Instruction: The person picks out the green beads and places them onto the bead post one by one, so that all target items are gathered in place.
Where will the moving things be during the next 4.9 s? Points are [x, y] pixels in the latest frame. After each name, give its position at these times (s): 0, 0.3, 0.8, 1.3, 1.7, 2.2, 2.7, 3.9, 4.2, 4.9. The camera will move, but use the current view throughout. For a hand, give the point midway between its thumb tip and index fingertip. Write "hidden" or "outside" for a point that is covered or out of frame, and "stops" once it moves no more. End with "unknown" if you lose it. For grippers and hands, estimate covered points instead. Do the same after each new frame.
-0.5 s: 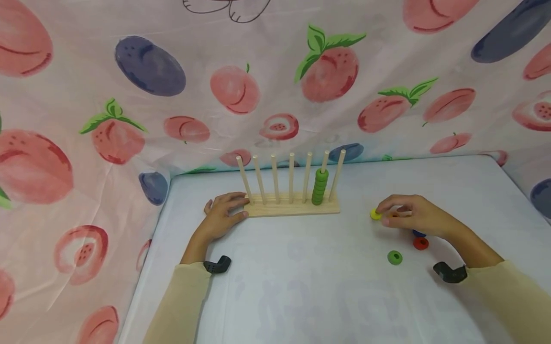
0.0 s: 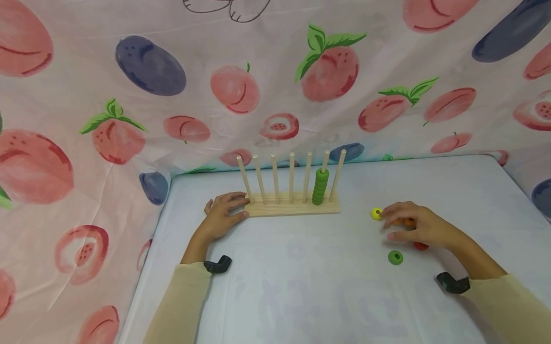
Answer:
green wooden bead: [395, 257] [395, 257] [392, 249] [392, 247] [393, 245] [395, 233] [395, 214] [375, 164] [364, 153] [333, 146]
blue wooden bead: [419, 232] [419, 232] [415, 234] [414, 235] [412, 236] [411, 238] stops
right hand: [386, 233] [393, 246] [393, 248] [392, 249] [394, 247] [397, 235] [397, 216] [373, 163] [362, 153] [333, 148]

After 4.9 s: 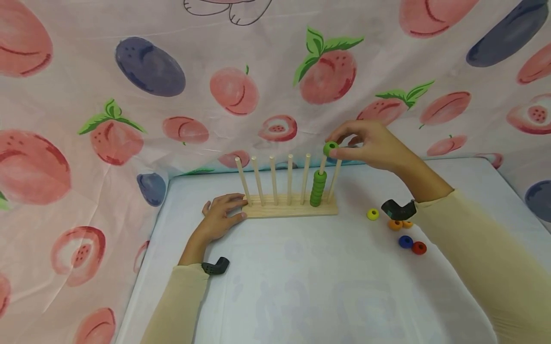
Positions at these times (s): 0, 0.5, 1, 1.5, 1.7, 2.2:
green wooden bead: [331, 148] [325, 151] [324, 156] [324, 157] [324, 157] [322, 169]

